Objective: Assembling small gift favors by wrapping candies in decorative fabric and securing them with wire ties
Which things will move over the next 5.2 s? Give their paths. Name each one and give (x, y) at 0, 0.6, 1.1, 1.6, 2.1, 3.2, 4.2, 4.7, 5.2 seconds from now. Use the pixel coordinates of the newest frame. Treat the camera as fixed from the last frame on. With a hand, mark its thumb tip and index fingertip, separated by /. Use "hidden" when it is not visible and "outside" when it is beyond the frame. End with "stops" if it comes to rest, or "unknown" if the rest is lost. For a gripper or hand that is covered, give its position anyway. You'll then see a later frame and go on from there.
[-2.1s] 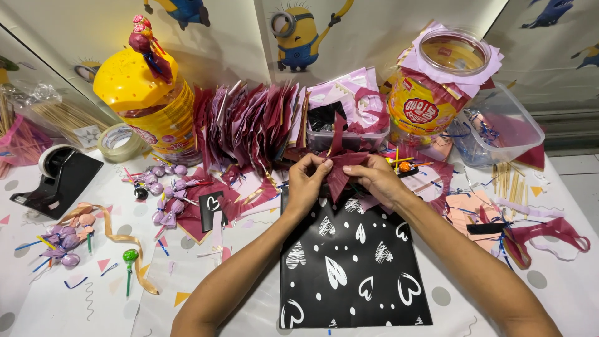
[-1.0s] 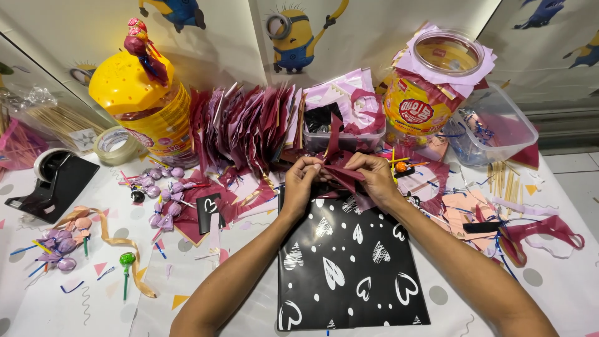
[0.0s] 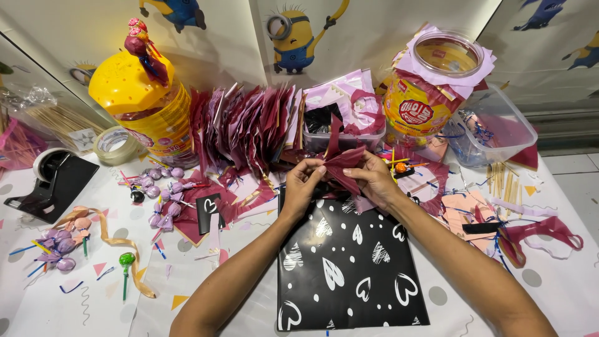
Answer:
right hand: (344, 171)/(346, 152) (344, 173)/(345, 154) (340, 173)/(345, 152) (340, 173)/(347, 154) (339, 173)/(343, 163) (341, 176)/(337, 180) (344, 176)/(333, 181) (336, 175)/(337, 167) (333, 177)/(333, 167)

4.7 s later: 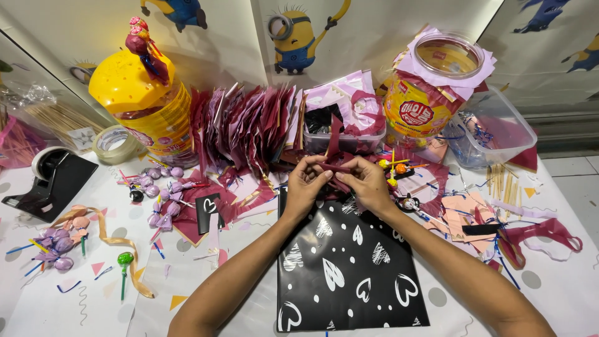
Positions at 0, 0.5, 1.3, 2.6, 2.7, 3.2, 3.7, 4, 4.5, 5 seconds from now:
left hand: (333, 173)/(326, 159) (331, 172)/(329, 169) (327, 169)/(328, 163) (324, 169)/(328, 157) (328, 172)/(328, 161) (327, 171)/(326, 165) (327, 171)/(325, 165) (325, 171)/(324, 166) (336, 176)/(337, 167) (334, 174)/(335, 168)

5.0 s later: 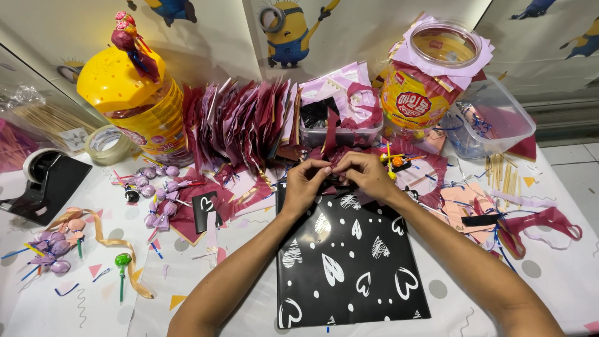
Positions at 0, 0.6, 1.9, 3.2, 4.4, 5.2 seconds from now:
left hand: (331, 169)/(331, 163) (329, 167)/(325, 149) (320, 174)/(318, 167) (327, 175)/(328, 169) stops

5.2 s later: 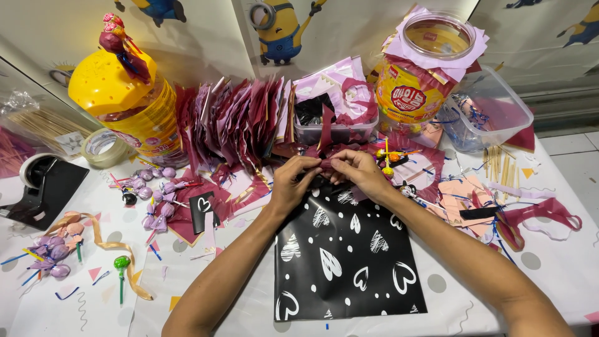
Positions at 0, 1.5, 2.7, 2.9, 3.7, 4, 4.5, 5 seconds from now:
left hand: (321, 168)/(321, 163) (325, 173)/(325, 163) (324, 174)/(323, 164) (325, 175)/(319, 164) (324, 173)/(324, 169) (326, 176)/(324, 175) (329, 176)/(326, 172) (325, 172)/(322, 165)

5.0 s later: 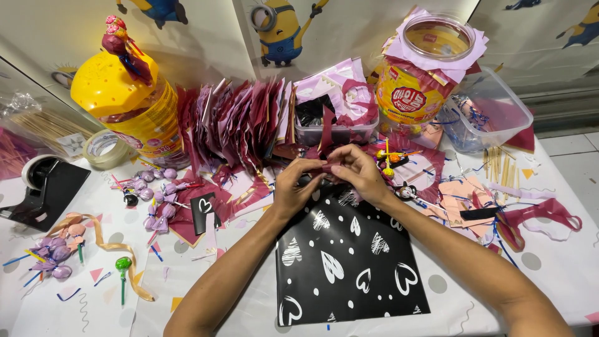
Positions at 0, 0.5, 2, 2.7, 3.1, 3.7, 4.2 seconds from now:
left hand: (326, 173)/(323, 165) (324, 172)/(321, 167) (317, 169)/(310, 162) (326, 174)/(321, 169) (296, 156)/(295, 155) (322, 173)/(319, 170) (321, 169)/(319, 165)
right hand: (334, 164)/(331, 154) (332, 168)/(333, 159) (328, 173)/(330, 162) (329, 172)/(328, 170) (342, 162)/(342, 161) (335, 171)/(334, 170) (336, 168)/(335, 167)

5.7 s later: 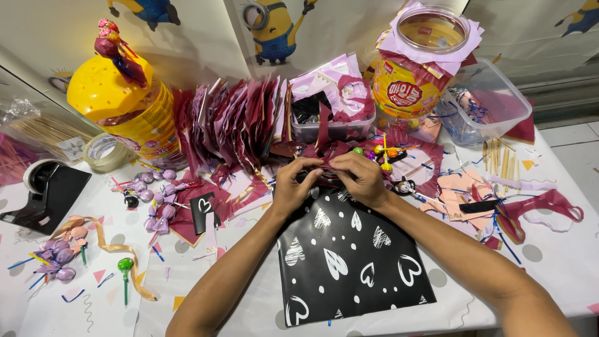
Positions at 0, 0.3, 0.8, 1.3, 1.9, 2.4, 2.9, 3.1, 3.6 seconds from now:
right hand: (333, 166)/(331, 166) (328, 169)/(326, 160) (330, 165)/(327, 157) (325, 171)/(323, 160) (327, 164)/(325, 155) (324, 168)/(325, 147) stops

